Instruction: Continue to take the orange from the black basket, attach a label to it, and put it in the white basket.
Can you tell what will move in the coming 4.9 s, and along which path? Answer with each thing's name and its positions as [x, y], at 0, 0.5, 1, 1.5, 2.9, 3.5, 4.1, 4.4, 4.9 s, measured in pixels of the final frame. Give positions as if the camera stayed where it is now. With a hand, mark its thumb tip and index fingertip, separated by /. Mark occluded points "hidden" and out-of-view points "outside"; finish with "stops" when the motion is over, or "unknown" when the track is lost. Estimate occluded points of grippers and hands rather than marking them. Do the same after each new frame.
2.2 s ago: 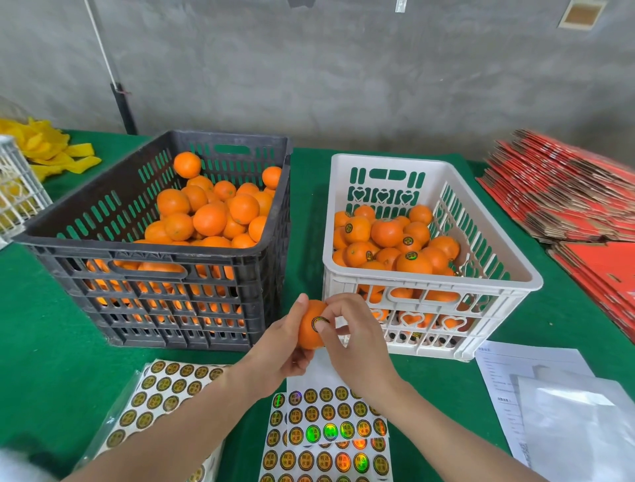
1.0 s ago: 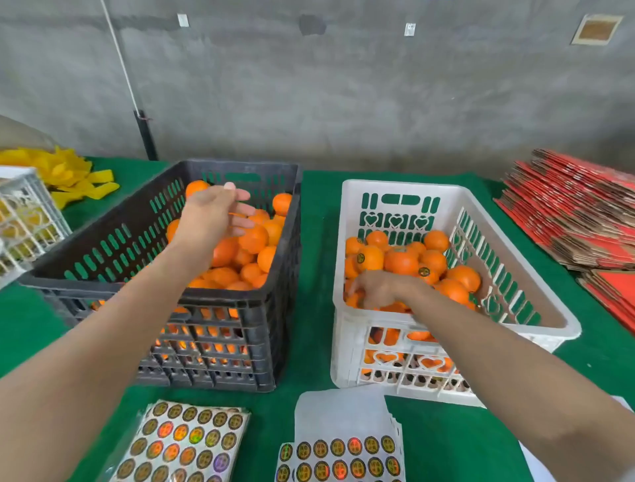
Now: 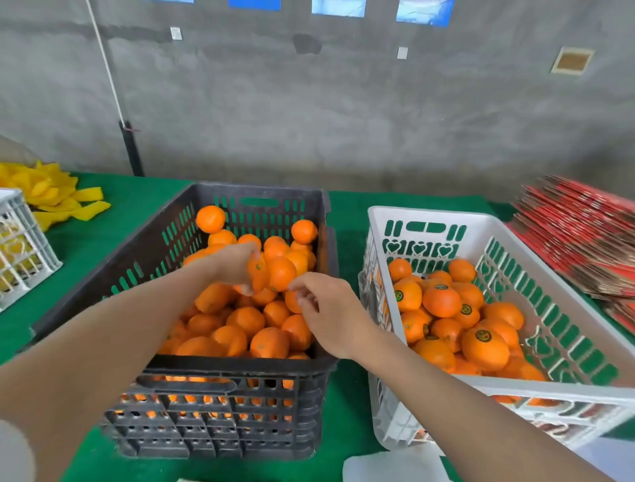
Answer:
orange: [255, 271] [357, 312] [383, 465] outside [383, 434] [418, 477] [420, 475] [454, 470] [494, 302]
partly used sticker sheet: [395, 467] [395, 467] outside outside outside outside outside outside [420, 441]
round gold sticker: hidden hidden hidden hidden [424, 481] [418, 452] [408, 457] [432, 445] hidden
left hand: [250, 294]/[255, 263] [367, 357]/[376, 274] [406, 466]/[381, 464] outside/[424, 457] [395, 407]/[387, 431] outside/[420, 452] outside/[426, 449] outside/[447, 446] [456, 388]/[449, 321]
right hand: [300, 291]/[286, 283] [351, 353]/[360, 277] outside/[417, 454] [430, 473]/[436, 477] outside [438, 472]/[446, 472] [424, 478]/[452, 394] outside/[430, 398] [483, 315]/[501, 286]

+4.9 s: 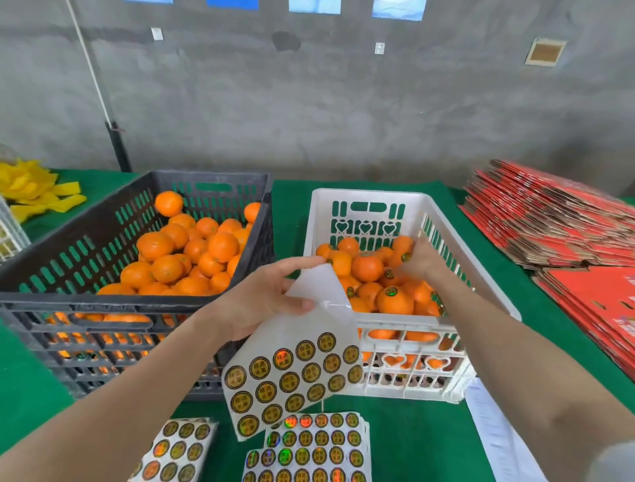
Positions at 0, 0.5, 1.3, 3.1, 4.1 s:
orange: hidden hidden hidden [191, 226] [289, 266]
partly used sticker sheet: [295, 358] [293, 342] [278, 387] [275, 430] [275, 430]
round gold sticker: hidden hidden [313, 373] [227, 225] [305, 275]
left hand: [315, 310]/[325, 265] [304, 288]/[318, 288] [292, 340]/[306, 350] [213, 217]/[224, 225] [303, 247]/[308, 241]
right hand: [392, 274]/[412, 250] [356, 264]/[357, 255] [317, 363]/[317, 366] [227, 239]/[221, 222] [304, 269]/[307, 274]

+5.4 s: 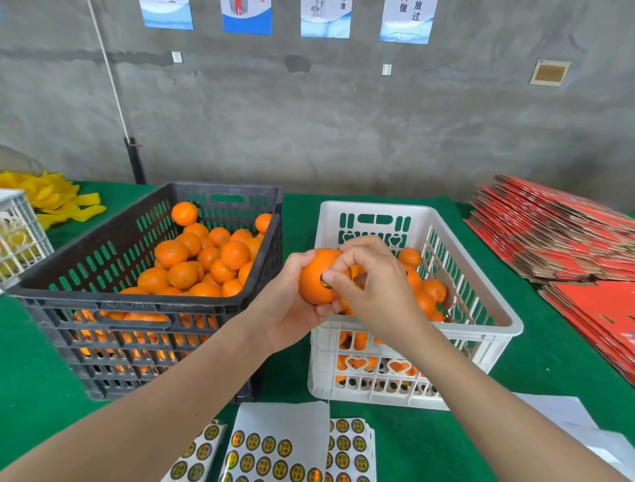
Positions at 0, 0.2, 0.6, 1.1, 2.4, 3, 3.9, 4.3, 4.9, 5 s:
orange: [322, 277] [321, 276] [319, 270] [409, 245] [426, 262] stops
orange: hidden hidden hidden hidden hidden hidden hidden hidden [170, 273] [179, 251]
partly used sticker sheet: [278, 447] [278, 447] [278, 447] [278, 447] [280, 464] [278, 427] [289, 462] [288, 429] stops
round gold sticker: hidden hidden hidden hidden hidden [285, 411] [273, 335] [193, 244] [208, 231] [216, 231]
left hand: [320, 252]/[346, 264] [317, 253]/[345, 261] [317, 251]/[338, 258] [300, 203]/[322, 216] [267, 431]/[265, 379] [282, 411]/[286, 411] [292, 425]/[293, 385] [178, 259]/[185, 262] [178, 272]/[174, 267] [180, 261]/[189, 235]
right hand: [323, 273]/[328, 280] [322, 275]/[327, 275] [304, 276]/[320, 236] [401, 250]/[414, 234] [280, 409]/[273, 400] [292, 402]/[288, 399] [282, 334]/[280, 334] [212, 241]/[206, 245] [225, 249]/[218, 236] [233, 243]/[227, 234]

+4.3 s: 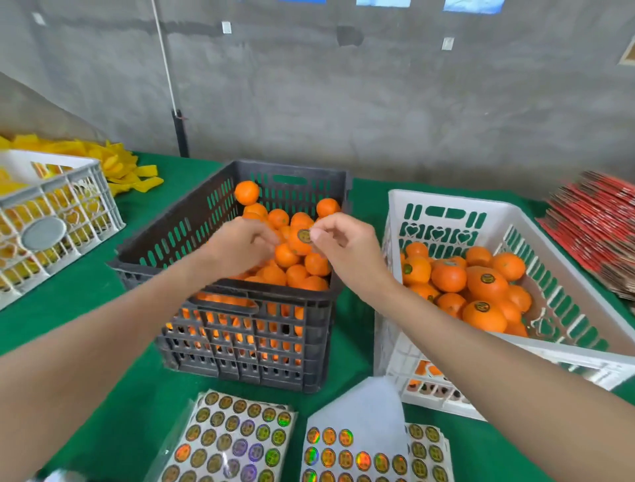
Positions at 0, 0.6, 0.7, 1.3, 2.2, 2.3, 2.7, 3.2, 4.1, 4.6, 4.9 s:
orange: hidden [255, 257] [271, 238] [369, 243] [413, 272] [414, 274] [427, 288] [480, 233] [478, 261] stops
orange: hidden hidden hidden hidden hidden hidden hidden hidden [255, 289] [281, 211] [369, 300]
partly used sticker sheet: [357, 440] [357, 440] [357, 440] [357, 440] [357, 440] [357, 440] [357, 440] [357, 440] [357, 440] [357, 440] [374, 461]
round gold sticker: [305, 236] [311, 221] [324, 223] [423, 240] [439, 278] [441, 279] [433, 296] [487, 228] [483, 255] stops
left hand: [267, 245]/[275, 249] [262, 257]/[258, 252] [271, 248]/[278, 220] [384, 238]/[385, 236] [407, 234]/[419, 262] [410, 238]/[421, 262] [413, 256]/[433, 270] [378, 192]/[402, 217] [266, 301]/[255, 280] [292, 225]/[290, 197] [386, 339]/[378, 282]
right hand: [313, 232]/[309, 236] [319, 240]/[314, 225] [330, 234]/[327, 224] [422, 238]/[420, 241] [430, 270]/[434, 275] [432, 272]/[437, 276] [428, 287]/[470, 235] [469, 231]/[487, 211] [319, 265]/[311, 260] [361, 336]/[356, 333] [362, 400]/[346, 387]

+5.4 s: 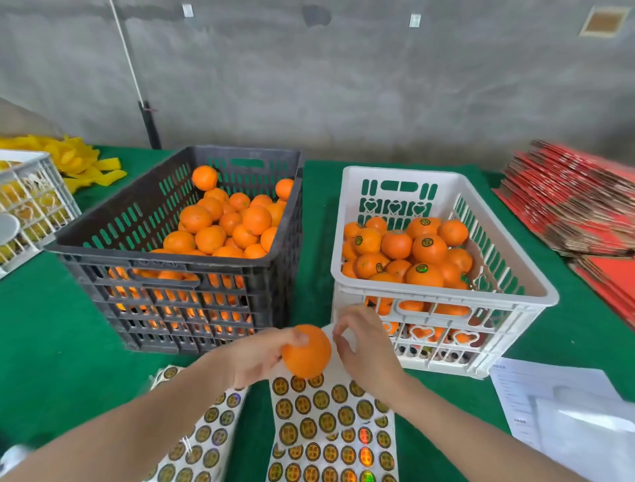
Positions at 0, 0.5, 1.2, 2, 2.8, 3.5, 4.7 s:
orange: [306, 351] [300, 343] [301, 343] [305, 348] [329, 297] [386, 256] [387, 257]
partly used sticker sheet: [322, 393] [317, 388] [316, 389] [304, 394] stops
round gold sticker: hidden [317, 380] [311, 386] [340, 347] [337, 316] hidden [389, 246]
left hand: [316, 355]/[320, 354] [302, 336]/[317, 339] [304, 327]/[317, 343] [311, 362]/[321, 331] [332, 316]/[334, 280] [261, 175]/[277, 180] [229, 236]/[237, 195]
right hand: [337, 337]/[334, 336] [315, 367]/[311, 358] [321, 385]/[319, 390] [340, 343]/[339, 347] [332, 312]/[360, 263] [384, 267]/[381, 255] [292, 227]/[275, 215]

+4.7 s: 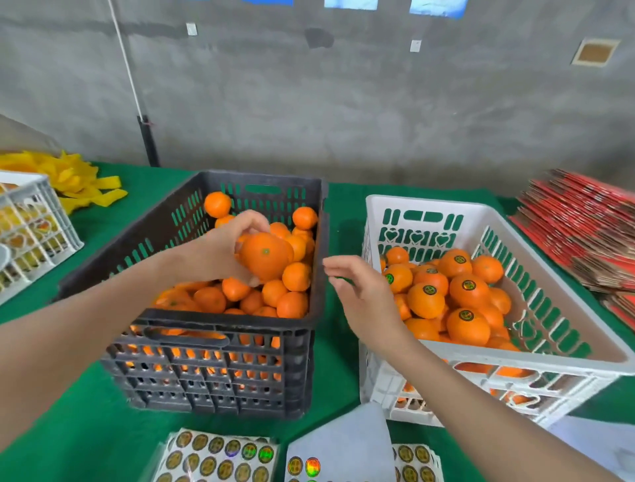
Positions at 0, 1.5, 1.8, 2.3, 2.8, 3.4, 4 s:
orange: [265, 255] [361, 455] [354, 430] [353, 436] [351, 440] [367, 421] [422, 359]
partly used sticker sheet: [344, 452] outside outside outside [380, 478] stops
round gold sticker: hidden hidden [376, 475] [382, 478] [390, 441] [384, 422] [444, 371]
left hand: [261, 285]/[272, 238] [381, 457]/[360, 440] [360, 415]/[370, 441] [363, 417]/[364, 442] [370, 452]/[360, 429] [382, 431]/[371, 395] [451, 365]/[409, 337]
right hand: [336, 277]/[319, 264] [401, 463]/[395, 457] [372, 465]/[369, 459] [382, 481]/outside [387, 443]/[379, 430] [382, 409]/[388, 419] [406, 391]/[425, 324]

